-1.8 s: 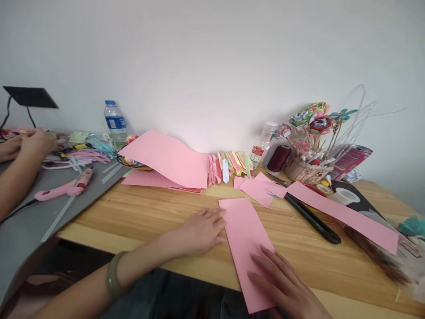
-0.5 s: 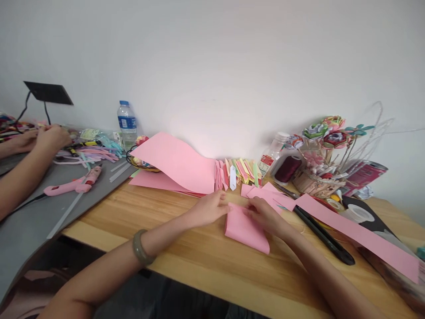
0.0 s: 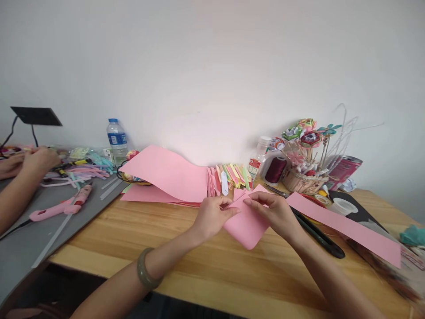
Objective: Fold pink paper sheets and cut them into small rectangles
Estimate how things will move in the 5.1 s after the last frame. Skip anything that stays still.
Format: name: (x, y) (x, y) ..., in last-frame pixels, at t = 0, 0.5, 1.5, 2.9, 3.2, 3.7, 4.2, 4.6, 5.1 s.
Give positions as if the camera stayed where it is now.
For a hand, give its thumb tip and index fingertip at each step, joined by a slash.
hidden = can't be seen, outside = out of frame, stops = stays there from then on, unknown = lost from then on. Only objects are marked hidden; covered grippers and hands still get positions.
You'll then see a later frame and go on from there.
folded pink paper sheet: (247, 223) (243, 224) (241, 222) (245, 213) (244, 208) (236, 233) stops
left hand: (239, 209)/(235, 213) (239, 210)/(238, 207) (239, 212)/(240, 211) (236, 206)/(231, 213) (228, 201)/(232, 200) (220, 238)/(225, 251) (204, 243)/(222, 253) (210, 240)/(221, 250) (228, 237)/(233, 225)
right hand: (247, 200)/(246, 206) (249, 204)/(247, 209) (252, 209)/(251, 212) (264, 197)/(265, 202) (268, 199)/(268, 203) (257, 252)/(253, 258) (267, 263)/(250, 258) (242, 244)/(249, 254) (239, 242)/(232, 220)

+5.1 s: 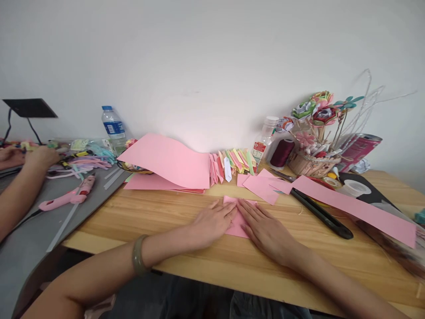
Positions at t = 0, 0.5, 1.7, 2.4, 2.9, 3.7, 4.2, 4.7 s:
folded pink paper sheet: (238, 217) (239, 218) (243, 216) (227, 206) (234, 209) stops
dark green utility knife: (319, 212) (319, 212) (319, 212) (315, 210) (339, 213) (287, 218) (278, 207) (282, 216)
left hand: (232, 221)/(237, 209) (234, 225)/(236, 203) (223, 202)/(227, 205) (220, 212)/(216, 214) (244, 226)/(247, 215) (236, 200)/(242, 199) stops
right hand: (244, 225)/(236, 204) (247, 228)/(244, 204) (270, 226)/(260, 203) (312, 215)/(313, 204) (346, 222)/(335, 209) (296, 227)/(282, 207) (286, 215)/(272, 201) (287, 220)/(272, 210)

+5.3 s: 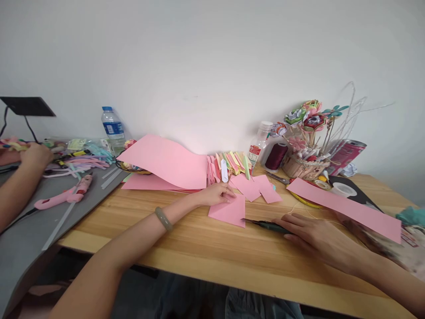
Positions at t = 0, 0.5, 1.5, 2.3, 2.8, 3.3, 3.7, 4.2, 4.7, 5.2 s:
dark green utility knife: (278, 229) (278, 235) (301, 223) (278, 259) (271, 250) (273, 253) (272, 260) (276, 259) (276, 253) (272, 247)
left hand: (229, 202)/(237, 199) (229, 202)/(237, 199) (234, 202)/(238, 202) (221, 219)/(232, 205) (222, 216)/(231, 206) (240, 205)/(245, 199) unknown
right hand: (286, 235)/(271, 223) (291, 243)/(273, 229) (307, 233)/(295, 209) (293, 276)/(272, 245) (282, 264)/(263, 238) (281, 264)/(264, 240) (278, 270)/(265, 243) (285, 271)/(271, 244) (278, 261)/(268, 235) (277, 253)/(266, 230)

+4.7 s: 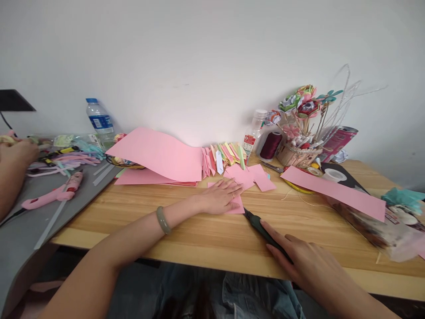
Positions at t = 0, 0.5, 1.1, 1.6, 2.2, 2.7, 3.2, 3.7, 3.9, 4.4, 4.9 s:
folded pink paper sheet: (227, 198) (227, 198) (227, 203) (226, 207) (226, 207) (226, 208) (226, 208) (224, 203) (222, 201) (216, 195) (215, 195)
dark green utility knife: (270, 237) (267, 232) (268, 240) (264, 242) (261, 233) (258, 224) (259, 205) (275, 221) (281, 229) (277, 239) (271, 239)
left hand: (240, 206)/(246, 188) (239, 206)/(236, 183) (241, 212)/(239, 187) (240, 219)/(240, 192) (239, 219)/(237, 190) unknown
right hand: (272, 245)/(263, 222) (271, 238)/(260, 217) (274, 251)/(262, 227) (270, 251)/(258, 228) (266, 240)/(257, 219) (262, 230)/(254, 211) (262, 214)/(257, 198) (281, 229)/(271, 209) (289, 240)/(277, 216) (287, 254)/(272, 228) (280, 252)/(265, 227)

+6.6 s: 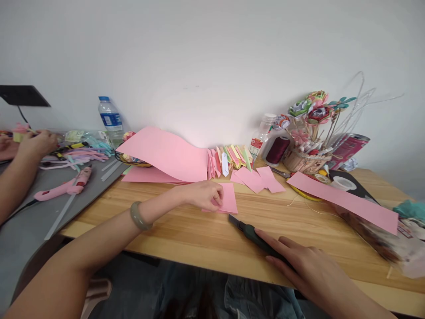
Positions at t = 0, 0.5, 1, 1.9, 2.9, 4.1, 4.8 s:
dark green utility knife: (262, 245) (261, 243) (261, 243) (261, 243) (251, 209) (270, 239) (264, 245)
left hand: (216, 208)/(219, 209) (218, 205)/(220, 210) (224, 200)/(225, 201) unknown
right hand: (271, 255)/(256, 230) (270, 253)/(255, 228) (267, 254)/(256, 229) (270, 256)/(258, 232) (254, 214)/(249, 198) (275, 250)/(263, 225) (273, 258)/(258, 231)

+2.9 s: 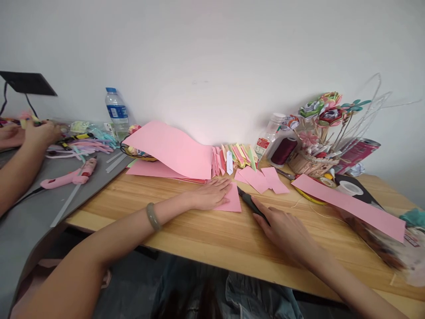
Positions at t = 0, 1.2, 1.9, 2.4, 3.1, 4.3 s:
dark green utility knife: (255, 208) (274, 239) (267, 245) (267, 244) (267, 245) (258, 240)
left hand: (230, 200)/(233, 185) (228, 200)/(225, 199) (228, 201)/(228, 203) (226, 200)/(227, 203) (225, 199)/(227, 203) (226, 193)/(232, 186)
right hand: (258, 214)/(253, 198) (279, 251)/(267, 225) (276, 258)/(262, 231) (274, 257)/(261, 231) (275, 260)/(261, 233) (263, 248)/(253, 225)

